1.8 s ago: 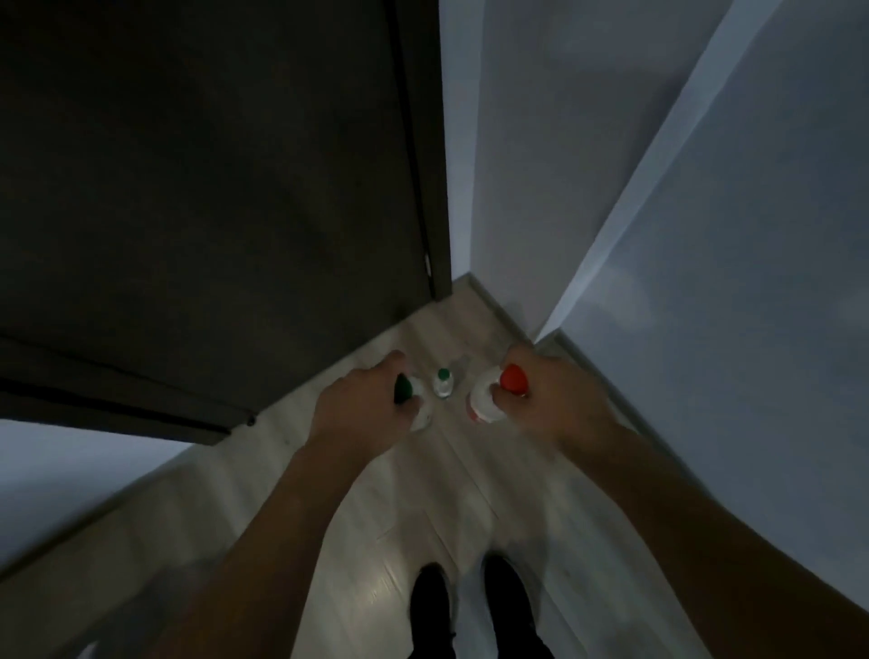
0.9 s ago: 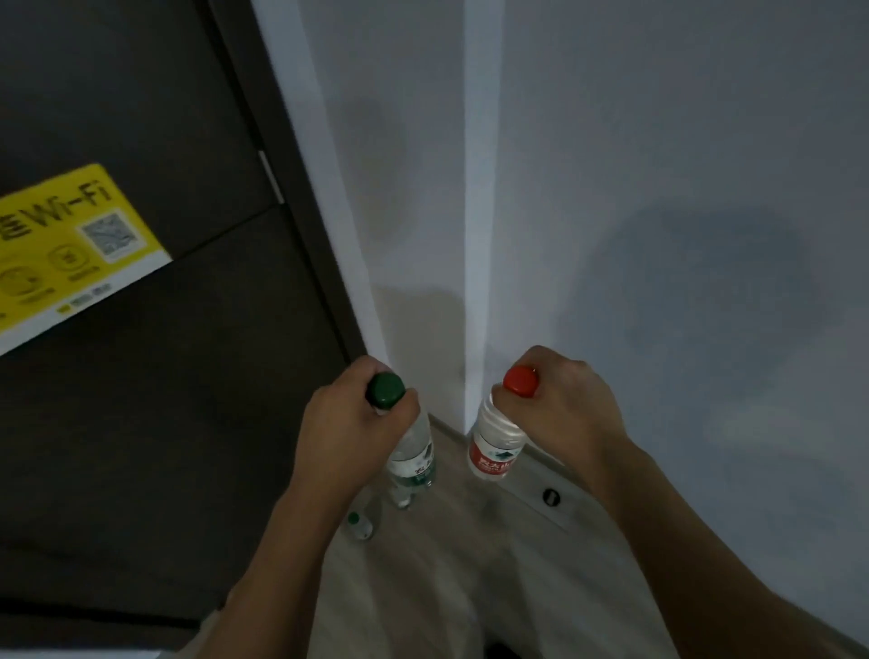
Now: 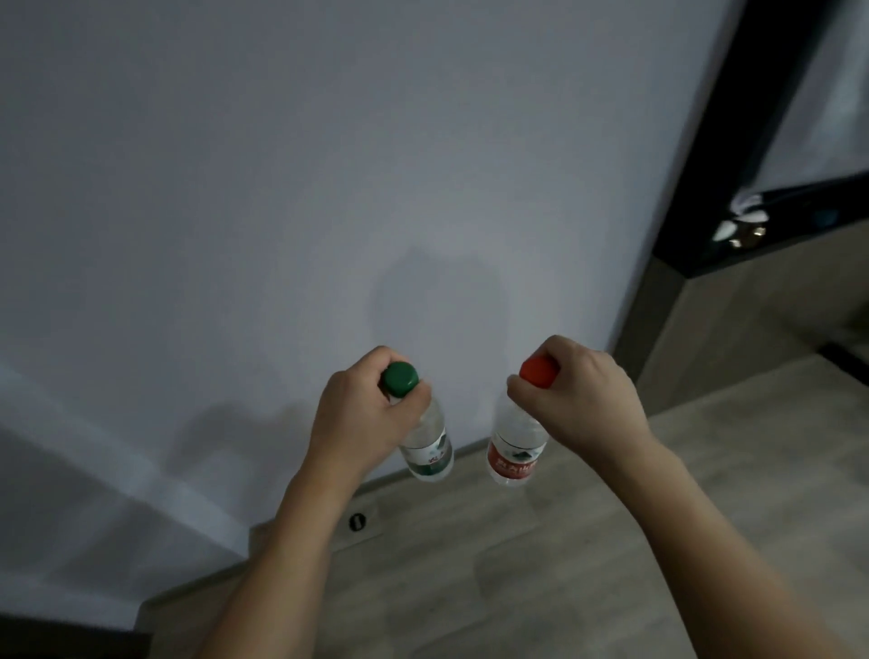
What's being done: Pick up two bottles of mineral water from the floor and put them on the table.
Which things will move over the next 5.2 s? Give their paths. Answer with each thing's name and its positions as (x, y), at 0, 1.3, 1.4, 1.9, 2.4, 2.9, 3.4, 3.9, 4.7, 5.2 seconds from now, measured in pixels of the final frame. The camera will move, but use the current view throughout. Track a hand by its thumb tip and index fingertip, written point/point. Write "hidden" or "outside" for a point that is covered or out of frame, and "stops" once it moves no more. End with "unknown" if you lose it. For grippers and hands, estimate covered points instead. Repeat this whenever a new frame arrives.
green-capped water bottle: (421, 432) outside outside outside outside outside outside outside outside outside
red-capped water bottle: (519, 435) outside outside outside outside outside outside outside outside outside
left hand: (424, 386)/(406, 388) outside outside outside outside outside outside outside outside outside
right hand: (512, 378)/(530, 372) outside outside outside outside outside outside outside outside outside

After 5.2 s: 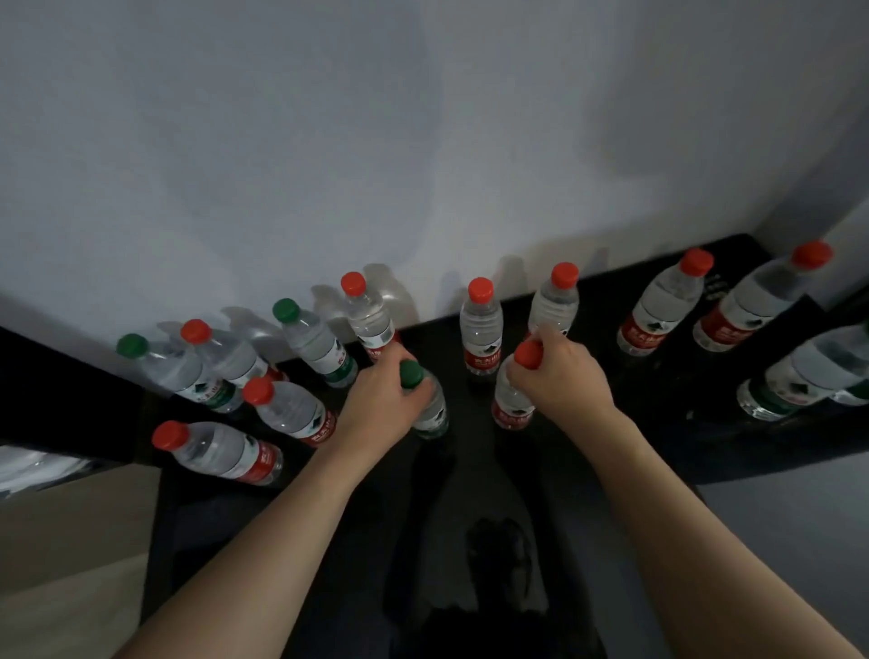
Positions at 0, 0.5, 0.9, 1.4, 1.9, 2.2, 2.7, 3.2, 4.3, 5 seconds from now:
left hand: (431, 381)/(417, 373) (416, 392)/(394, 352) (256, 475)/(233, 438) outside unknown
right hand: (507, 364)/(526, 354) (507, 364)/(539, 332) (347, 442)/(356, 389) outside outside outside outside outside unknown

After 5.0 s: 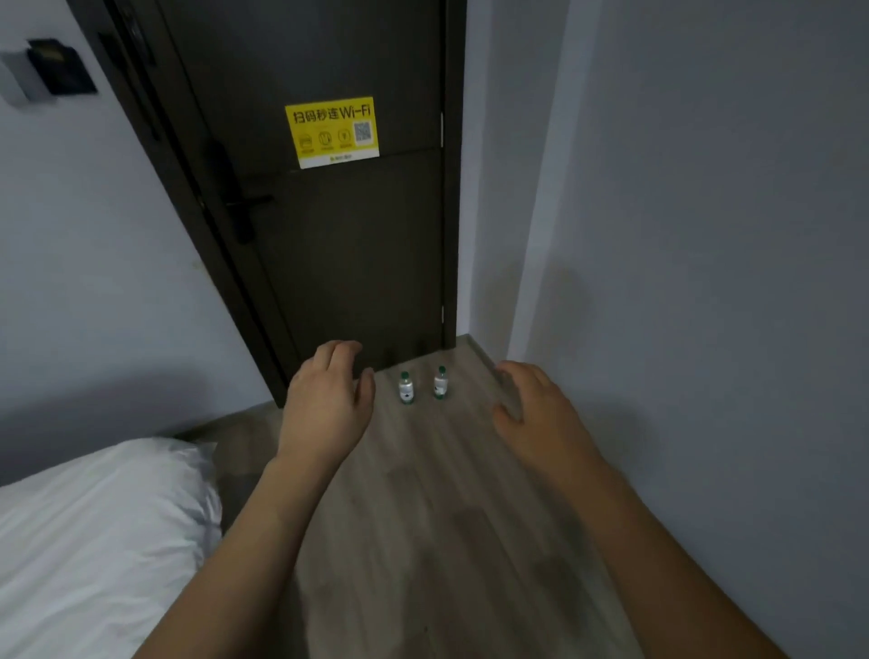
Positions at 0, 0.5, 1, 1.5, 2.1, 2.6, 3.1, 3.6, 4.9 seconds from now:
green-capped water bottle: (406, 387) (406, 387) (406, 387) (406, 387) (410, 387) (403, 366) (402, 245) (402, 205) (573, 299)
green-capped water bottle: (441, 382) (441, 382) (441, 382) (441, 382) (439, 381) (439, 363) (438, 242) (443, 214) (608, 349)
left hand: (366, 372)/(355, 350) (385, 279)/(378, 267) (398, 234)/(392, 227) (390, 258)/(388, 253) (413, 375)/(407, 366) (408, 352)/(404, 348) (402, 224)/(395, 221) (406, 177)/(397, 175) (593, 262)/(585, 258)
right hand: (495, 402)/(494, 365) (461, 300)/(464, 279) (454, 249)/(457, 239) (432, 267)/(438, 260) (436, 370)/(444, 365) (436, 350)/(441, 346) (435, 222)/(442, 221) (442, 186)/(451, 187) (628, 306)/(638, 318)

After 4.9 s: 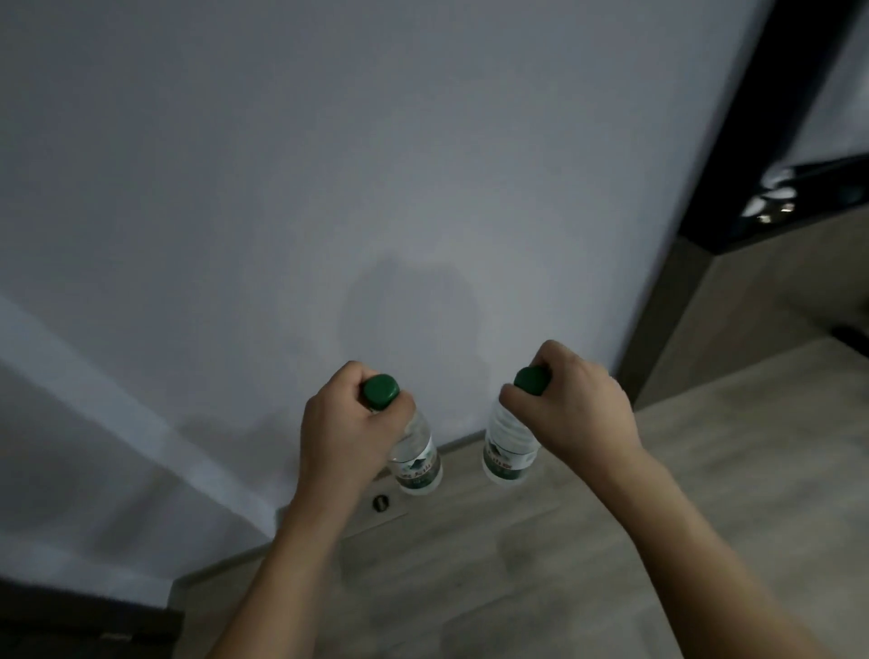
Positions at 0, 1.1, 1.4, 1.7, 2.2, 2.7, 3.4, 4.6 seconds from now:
green-capped water bottle: (409, 443) outside outside outside outside outside outside outside
green-capped water bottle: (512, 433) outside outside outside outside outside outside outside
left hand: (402, 396)/(381, 401) outside outside outside outside outside outside outside
right hand: (510, 389)/(540, 388) outside outside outside outside outside outside outside

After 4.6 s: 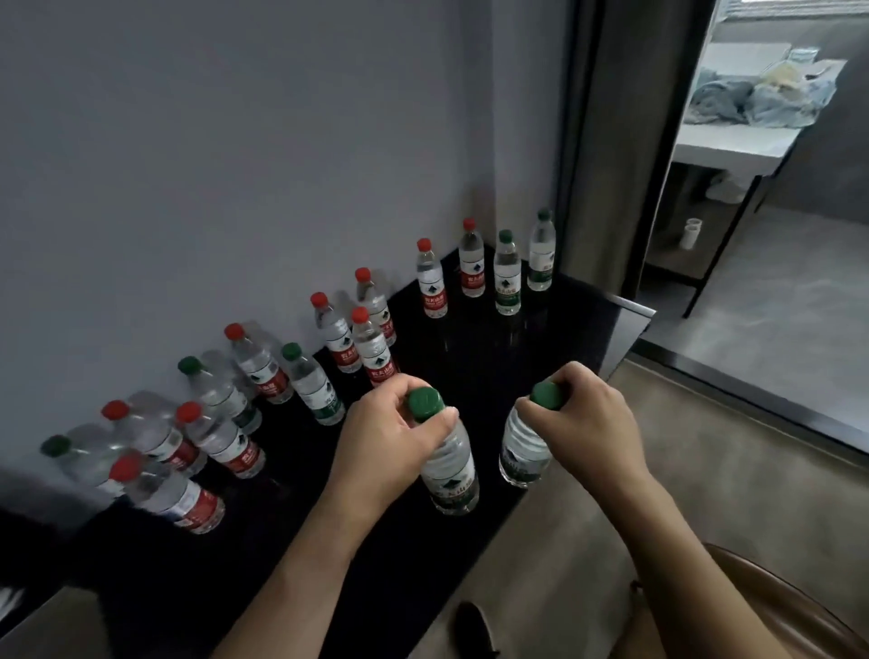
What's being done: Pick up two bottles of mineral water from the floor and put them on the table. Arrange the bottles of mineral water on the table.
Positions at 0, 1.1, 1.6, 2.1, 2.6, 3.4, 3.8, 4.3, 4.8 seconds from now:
green-capped water bottle: (445, 458) (437, 265) (443, 259) (443, 259) (426, 247) hidden hidden hidden hidden
green-capped water bottle: (527, 439) (465, 265) (463, 258) (464, 251) (447, 239) hidden hidden hidden hidden
green-capped water bottle: (87, 465) (87, 465) (87, 465) (87, 465) (87, 465) (87, 465) (101, 468) (78, 480) (67, 484)
red-capped water bottle: (155, 438) (155, 438) (155, 438) (155, 438) (155, 438) (155, 438) (152, 440) (139, 444) (113, 460)
left hand: (454, 409)/(439, 406) (436, 274)/(424, 272) (442, 274)/(431, 271) (441, 273)/(424, 266) (336, 285)/(320, 279) (33, 452)/(25, 452) (71, 438)/(46, 450) (45, 454)/(28, 458) (34, 463)/(20, 461)
right hand: (520, 400)/(546, 398) (459, 267)/(466, 259) (458, 263)/(463, 255) (457, 255)/(460, 241) (362, 258)/(354, 247) (118, 386)/(106, 374) (105, 424)/(119, 409) (94, 423)/(97, 416) (77, 432)/(65, 433)

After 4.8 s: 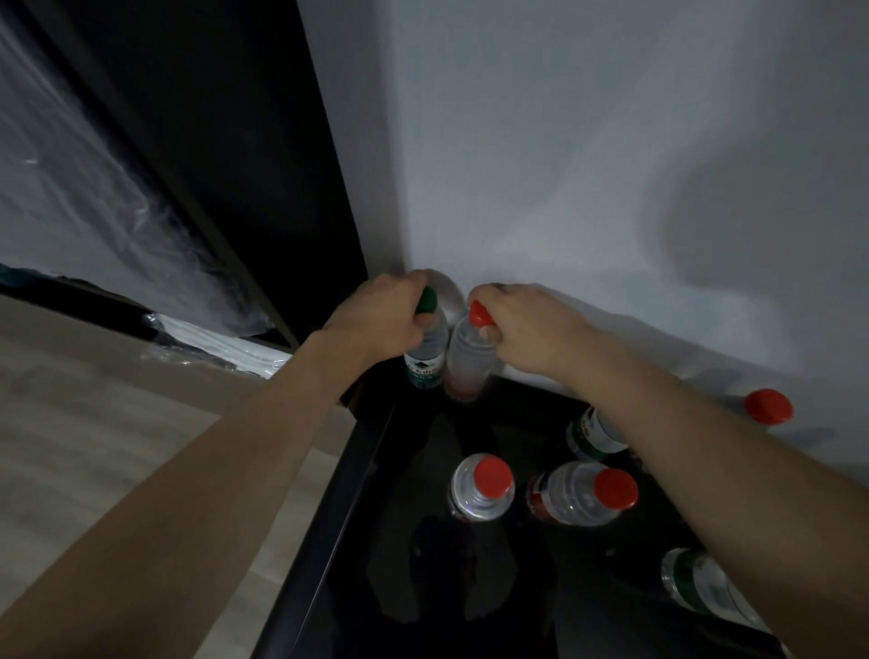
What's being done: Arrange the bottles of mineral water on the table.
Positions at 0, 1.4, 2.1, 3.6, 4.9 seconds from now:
red-capped water bottle: (470, 356) (453, 326) stops
green-capped water bottle: (597, 432) (597, 432) (599, 416) (513, 373) (506, 350)
red-capped water bottle: (754, 414) (754, 414) (716, 438) (576, 385) (612, 432)
left hand: (431, 311)/(424, 288) (661, 414)/(656, 360) (630, 387)/(607, 372) (544, 327)/(505, 319) (522, 462)/(504, 426)
right hand: (486, 325)/(477, 309) (827, 463)/(812, 414) (744, 416)/(759, 408) (598, 366)/(592, 339) (552, 473)/(577, 455)

